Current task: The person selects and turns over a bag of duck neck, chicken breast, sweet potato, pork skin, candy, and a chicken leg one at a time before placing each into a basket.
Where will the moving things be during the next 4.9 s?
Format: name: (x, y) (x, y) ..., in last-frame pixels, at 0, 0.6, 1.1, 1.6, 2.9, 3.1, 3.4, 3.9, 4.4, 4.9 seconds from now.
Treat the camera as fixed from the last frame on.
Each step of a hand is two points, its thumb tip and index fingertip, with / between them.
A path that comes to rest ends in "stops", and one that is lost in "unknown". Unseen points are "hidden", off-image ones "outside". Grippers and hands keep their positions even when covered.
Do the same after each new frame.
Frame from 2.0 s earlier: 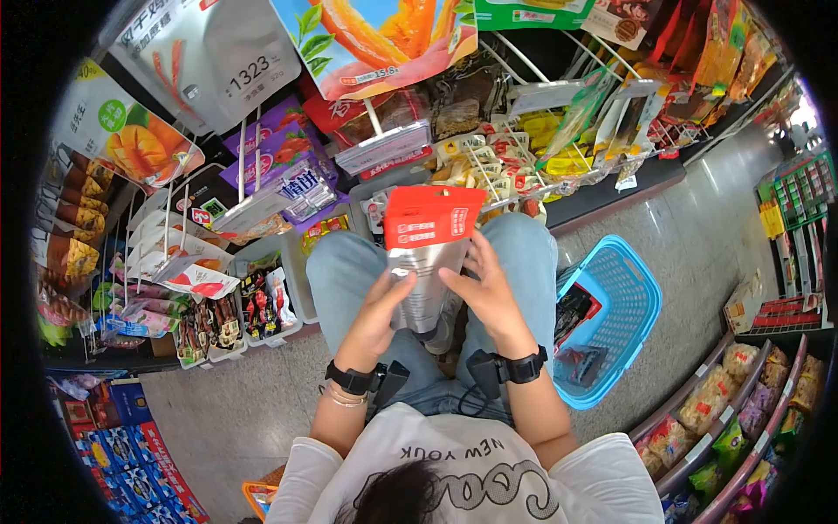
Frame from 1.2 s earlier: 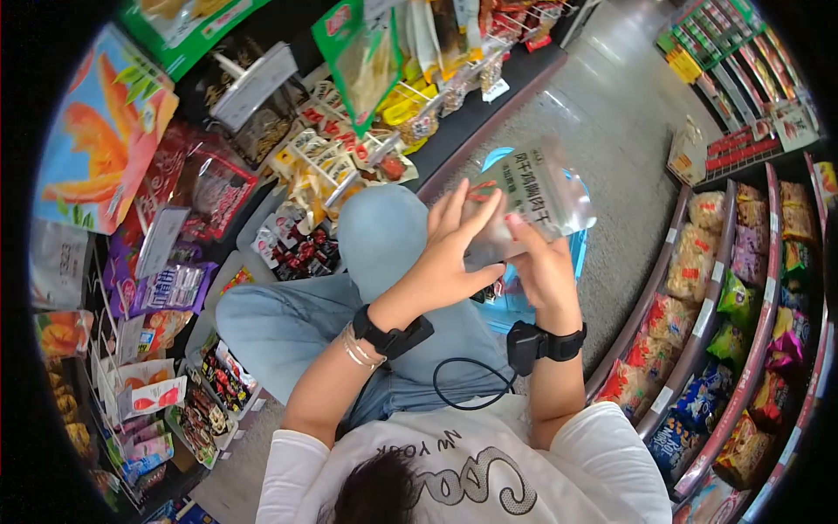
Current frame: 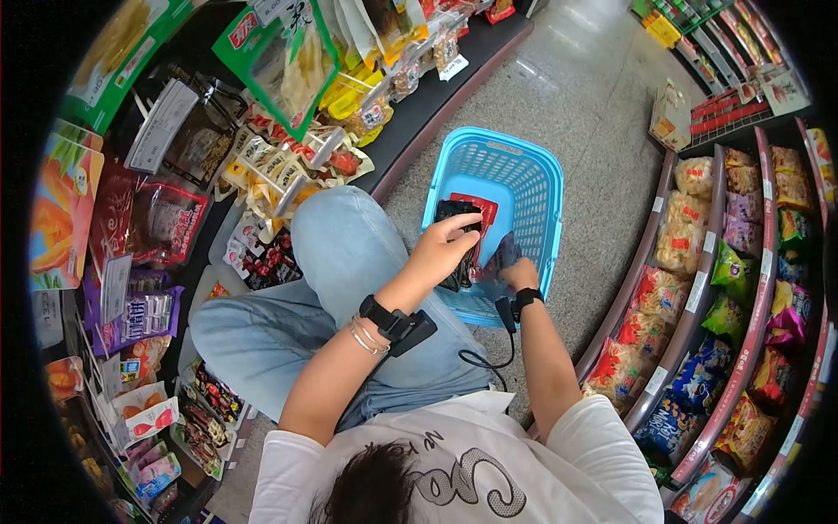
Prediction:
silver and red chicken breast pouch: (47, 318) (47, 318) (47, 318) (47, 318) (47, 318) hidden hidden hidden (58, 351) (162, 347)
left hand: (478, 235)/(482, 218) (463, 231)/(470, 214) (459, 229)/(466, 213) (443, 226)/(450, 210) unknown

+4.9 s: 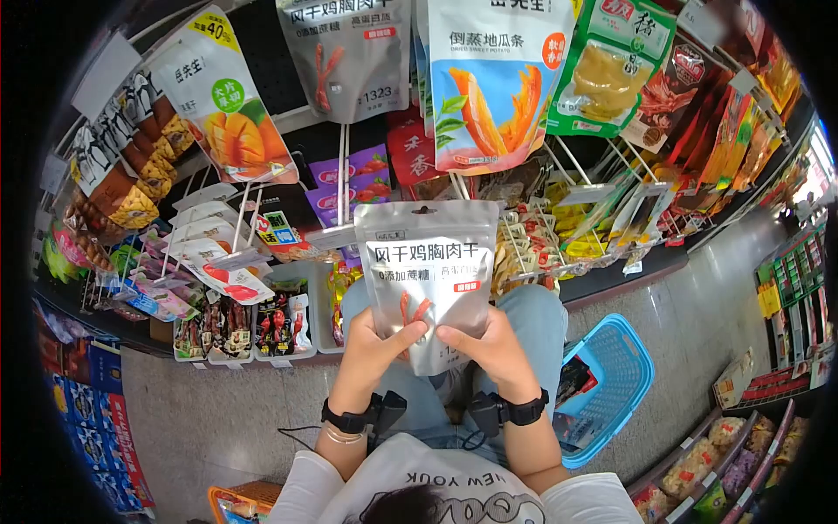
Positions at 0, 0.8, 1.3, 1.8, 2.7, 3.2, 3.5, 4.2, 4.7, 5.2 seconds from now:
silver and red chicken breast pouch: (428, 282) (463, 302) (431, 285) (458, 308) (473, 308) (555, 306) (614, 332) (614, 397) (577, 426) (563, 416)
left hand: (422, 325)/(414, 307) (448, 326)/(439, 302) (448, 320)/(437, 301) (435, 321)/(442, 318) (463, 315)/(464, 307) (559, 322)/(559, 313) (615, 348)/(618, 338) (607, 427)/(639, 405) (620, 399)/(631, 385) (616, 388)/(623, 376)
right hand: (442, 333)/(440, 312) (468, 331)/(465, 316) (455, 346)/(452, 313) (475, 327)/(477, 310) (494, 328)/(496, 306) (555, 322)/(597, 301) (630, 340)/(634, 320) (642, 401)/(650, 383) (607, 419)/(609, 407) (582, 410)/(589, 401)

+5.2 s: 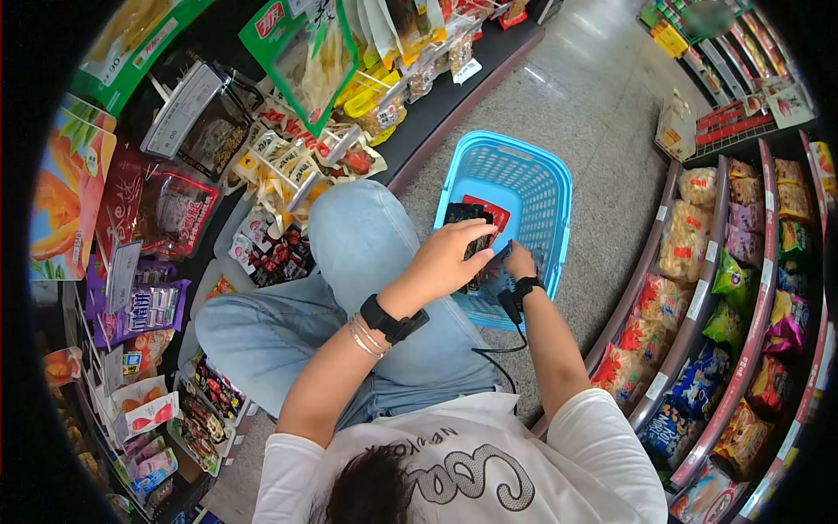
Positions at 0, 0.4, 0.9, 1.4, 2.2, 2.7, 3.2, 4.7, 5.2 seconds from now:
silver and red chicken breast pouch: (495, 271) (490, 282) (501, 289) stops
white and blue sweet potato pouch: (68, 194) (68, 194) (68, 194) (68, 194) hidden hidden hidden (263, 295) (256, 264)
left hand: (489, 253)/(492, 228) (473, 248)/(475, 221) (373, 237)/(374, 207) (114, 326)/(103, 292) (48, 287)/(49, 275) unknown
right hand: (506, 257)/(509, 241) (491, 262)/(501, 251) (494, 270)/(518, 257) (381, 188)/(377, 184) unknown

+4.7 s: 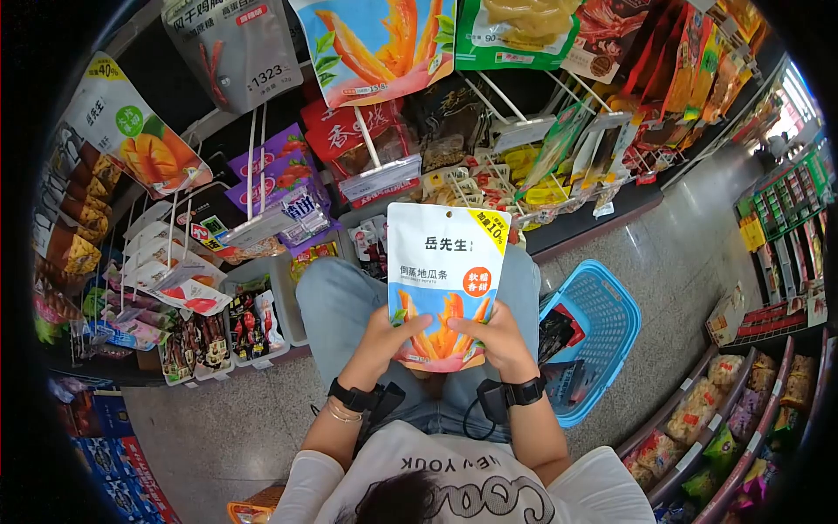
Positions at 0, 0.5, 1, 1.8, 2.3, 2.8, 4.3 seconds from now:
white and blue sweet potato pouch: (444, 286) (446, 260) (410, 267) (423, 289) (438, 292) (431, 269) (481, 270)
left hand: (428, 320)/(428, 302) (449, 325)/(408, 265) (392, 307)/(411, 299) (410, 303)/(412, 290) (415, 303)/(409, 284) (453, 333)/(420, 260) (454, 270)/(452, 259)
right hand: (452, 322)/(452, 297) (445, 300)/(444, 283) (447, 302)/(450, 278) (450, 305)/(450, 283) (445, 304)/(446, 283) (424, 307)/(422, 287) (499, 305)/(500, 287)

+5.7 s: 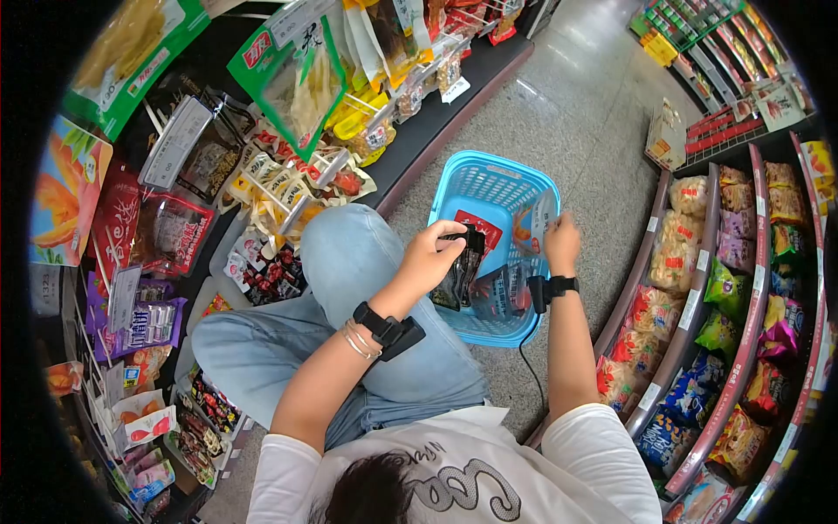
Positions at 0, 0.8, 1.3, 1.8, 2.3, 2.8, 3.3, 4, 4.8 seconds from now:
white and blue sweet potato pouch: (534, 223) (508, 247) hidden hidden hidden hidden hidden hidden (451, 332)
white and blue sweet potato pouch: (65, 194) (65, 194) (65, 194) (65, 194) hidden hidden (104, 282) (273, 322) (270, 332)
left hand: (463, 243)/(462, 231) (434, 234)/(437, 227) (299, 232)/(303, 214) (64, 336)/(51, 307) unknown
right hand: (553, 223)/(557, 225) (518, 250)/(531, 242) (420, 192)/(423, 182) (64, 229)/(74, 179) (51, 189)/(70, 130) unknown

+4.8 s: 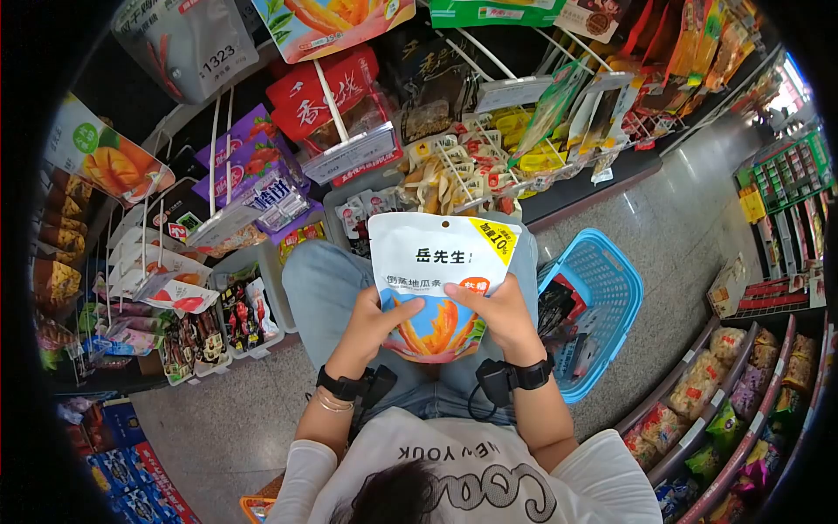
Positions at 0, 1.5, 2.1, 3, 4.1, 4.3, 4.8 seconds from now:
white and blue sweet potato pouch: (439, 286) (454, 237) (392, 246) (426, 255) (639, 299) (633, 313) (626, 313)
left hand: (420, 304)/(419, 285) (430, 286)/(398, 246) (389, 263)/(392, 250) (407, 268)/(415, 256) (617, 333)/(635, 319) (614, 325)/(624, 318) (612, 320)/(618, 314)
right hand: (450, 291)/(453, 266) (447, 273)/(451, 253) (449, 273)/(450, 250) (459, 267)/(465, 240) (645, 312)/(644, 305) (644, 321)/(639, 318) (643, 314)/(645, 312)

